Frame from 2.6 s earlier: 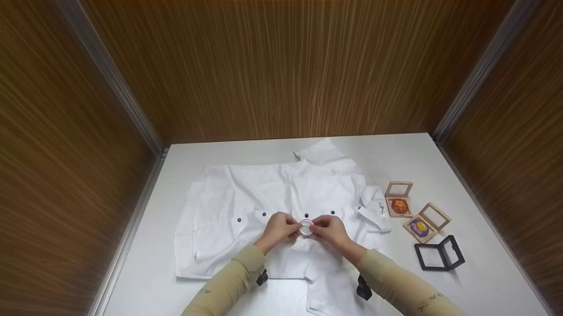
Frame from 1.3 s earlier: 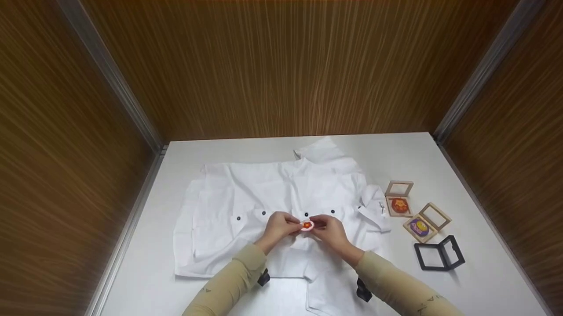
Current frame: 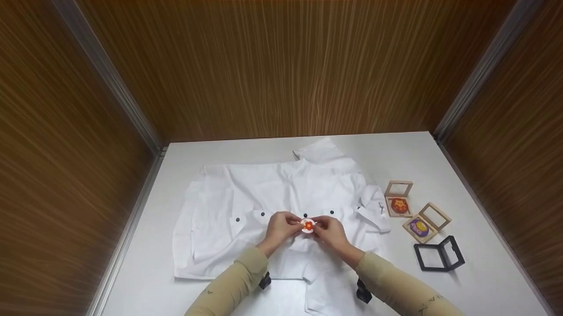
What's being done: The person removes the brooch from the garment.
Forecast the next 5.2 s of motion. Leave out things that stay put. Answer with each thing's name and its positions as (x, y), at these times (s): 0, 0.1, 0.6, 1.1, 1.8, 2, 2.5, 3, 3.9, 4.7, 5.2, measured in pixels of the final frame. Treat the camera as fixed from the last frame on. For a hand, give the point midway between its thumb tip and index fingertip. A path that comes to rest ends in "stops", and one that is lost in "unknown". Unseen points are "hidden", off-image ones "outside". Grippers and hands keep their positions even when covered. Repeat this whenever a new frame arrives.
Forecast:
round white brooch with red flower: (308, 226) (307, 226) (308, 226) (312, 226) (321, 227) (326, 228) (337, 229) (343, 230) (357, 233) (366, 236) (375, 236)
left hand: (307, 222) (307, 223) (306, 222) (310, 221) (317, 221) (320, 222) (327, 225) (330, 225) (341, 230) (350, 234) (355, 237)
right hand: (316, 222) (316, 222) (316, 222) (320, 224) (331, 224) (336, 226) (346, 227) (353, 228) (367, 231) (376, 235) (384, 236)

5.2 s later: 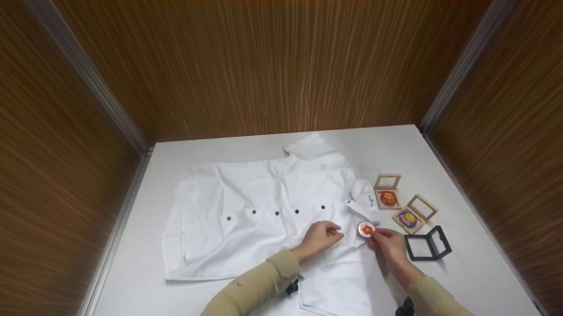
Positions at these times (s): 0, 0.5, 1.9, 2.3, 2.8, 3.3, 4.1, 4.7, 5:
round white brooch with red flower: (366, 229) (377, 231) (398, 238) (407, 239) (413, 243) (416, 244) (416, 245) hidden hidden
left hand: (346, 231) (349, 234) (361, 239) (362, 241) (360, 241) (360, 241) (356, 238) (349, 235) (345, 234)
right hand: (374, 229) (385, 233) (405, 240) (414, 241) (419, 243) (419, 246) (424, 247) (414, 238) (406, 232)

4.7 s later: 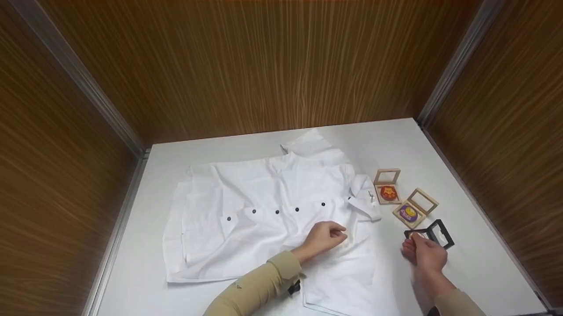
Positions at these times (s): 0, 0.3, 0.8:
right hand: (415, 233) (407, 227) (395, 221)

